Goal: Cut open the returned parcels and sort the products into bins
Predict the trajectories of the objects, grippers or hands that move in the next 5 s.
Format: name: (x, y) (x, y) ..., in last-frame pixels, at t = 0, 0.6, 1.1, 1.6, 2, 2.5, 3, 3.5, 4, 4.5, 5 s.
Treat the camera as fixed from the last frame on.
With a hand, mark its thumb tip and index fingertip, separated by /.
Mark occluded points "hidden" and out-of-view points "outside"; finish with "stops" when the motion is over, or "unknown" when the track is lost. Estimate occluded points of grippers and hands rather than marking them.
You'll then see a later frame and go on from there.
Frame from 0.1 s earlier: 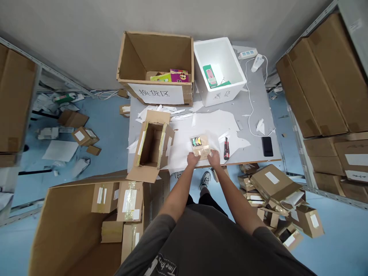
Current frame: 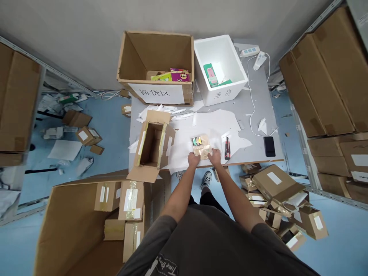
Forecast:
flat tan product box with colorful logo: (201, 146) (201, 144) (188, 129) (171, 120) (182, 128) (182, 117) (182, 123) (172, 101) (168, 63) (177, 77) (182, 74)
left hand: (200, 155)/(195, 153) (197, 151)/(192, 150) (177, 144)/(173, 135) (173, 150)/(174, 132) (165, 158)/(169, 135) (192, 163)/(175, 133) (162, 158)/(166, 135) (156, 146)/(143, 115) (158, 84)/(147, 53) (153, 70)/(148, 48) (176, 134)/(176, 119)
right hand: (209, 153)/(211, 149) (206, 150)/(211, 149) (196, 148)/(201, 137) (177, 162)/(183, 141) (189, 161)/(194, 142) (174, 173)/(183, 149) (185, 159)/(192, 135) (153, 130)/(175, 100) (157, 85)/(151, 45) (176, 70)/(177, 48) (200, 129)/(204, 114)

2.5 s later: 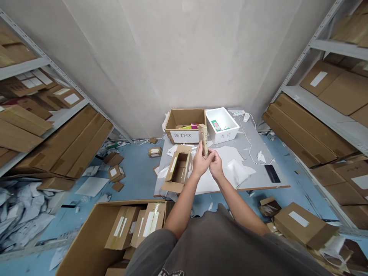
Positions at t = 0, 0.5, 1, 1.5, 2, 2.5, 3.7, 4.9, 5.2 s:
flat tan product box with colorful logo: (204, 141) (203, 147) (196, 136) (193, 119) (196, 126) stops
left hand: (212, 154)/(204, 143) (198, 152)/(198, 146) (192, 153)/(189, 137) (191, 128)/(188, 117) (188, 123)/(187, 115) (199, 154)/(199, 145) (198, 179)/(201, 176) (174, 181)/(171, 169) (165, 178)/(164, 169)
right hand: (204, 156)/(207, 149) (209, 152)/(211, 145) (194, 141)/(202, 131) (191, 128)/(190, 114) (198, 122)/(199, 114) (213, 152)/(215, 143) (226, 186)/(229, 174) unknown

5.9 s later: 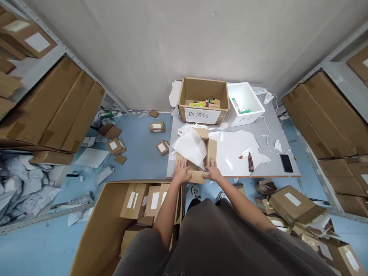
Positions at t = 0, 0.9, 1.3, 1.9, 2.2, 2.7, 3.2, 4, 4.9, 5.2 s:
white foam wrapping sheet: (190, 146) (291, 146) outside outside outside hidden hidden hidden hidden hidden
open empty cardboard box: (197, 155) (289, 157) outside outside (354, 227) hidden hidden hidden hidden hidden
taped cardboard parcel with white labels: (164, 199) (164, 199) (164, 199) (164, 199) (164, 199) (164, 199) (164, 199) (175, 198) (166, 189) (207, 160)
left hand: (189, 174)/(191, 169) (269, 173)/(271, 173) (360, 232)/(365, 236) outside (317, 191)/(322, 182) (192, 208)/(184, 197) (150, 263)/(133, 261) (185, 216)/(166, 205) (180, 214)/(158, 205) (216, 179)/(202, 166)
right hand: (203, 178)/(205, 169) (282, 185)/(283, 182) outside outside (357, 218)/outside (229, 177)/(228, 162) (159, 219)/(146, 209) (183, 203)/(177, 193) (183, 200)/(176, 187) (217, 173)/(214, 159)

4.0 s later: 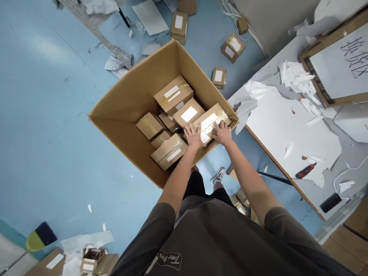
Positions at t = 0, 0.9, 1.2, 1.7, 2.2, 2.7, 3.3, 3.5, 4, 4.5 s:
taped cardboard parcel with white labels: (211, 124) (261, 98) (307, 121) (307, 131) (310, 129) (322, 130) (328, 130) (328, 135) (313, 124) (316, 123)
left hand: (206, 146)/(198, 123) (248, 140)/(247, 104) (293, 148)/(299, 121) (289, 146)/(295, 127) (286, 138)/(296, 128) (334, 123)/(336, 107) (306, 137)/(323, 119) (329, 129)/(334, 112) (304, 129)/(307, 115) (292, 136)/(304, 121)
right hand: (213, 136)/(215, 123) (253, 132)/(269, 108) (292, 144)/(310, 128) (291, 154)/(302, 140) (292, 149)/(300, 141) (346, 132)/(349, 128) (310, 149)/(322, 139) (339, 141)/(347, 133) (311, 138)/(317, 130) (300, 145)/(310, 136)

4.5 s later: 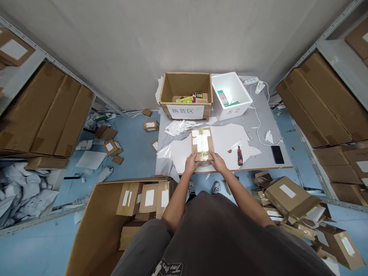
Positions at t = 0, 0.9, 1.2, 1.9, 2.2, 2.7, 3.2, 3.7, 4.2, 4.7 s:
taped cardboard parcel with white labels: (202, 145) (204, 146) (204, 147) (201, 155) (201, 153) (201, 151) (201, 148) (201, 148) (198, 148) (195, 148)
left hand: (200, 162)/(197, 149) (200, 160)/(198, 147) (199, 156)/(198, 146) (202, 176)/(198, 159) (203, 172)/(197, 157) (195, 169)/(188, 156) (197, 165)/(194, 154) (196, 169)/(188, 160) (202, 167)/(194, 154) (192, 167)/(183, 156)
right hand: (209, 160)/(209, 151) (210, 159)/(211, 147) (211, 155)/(211, 145) (208, 172)/(208, 157) (208, 171)/(207, 159) (206, 171)/(205, 158) (207, 165)/(207, 157) (206, 168)/(203, 159) (207, 165)/(206, 156) (204, 167)/(202, 155)

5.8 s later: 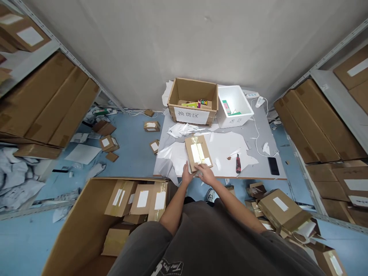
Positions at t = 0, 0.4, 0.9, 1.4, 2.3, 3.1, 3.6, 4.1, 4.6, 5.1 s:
red and black utility knife: (238, 163) (238, 163) (238, 163) (225, 157) (196, 143) (197, 147) (206, 163) (216, 171) (215, 170) (223, 164)
right hand: (200, 173)/(195, 164) (207, 170)/(205, 161) (233, 165)/(235, 157) unknown

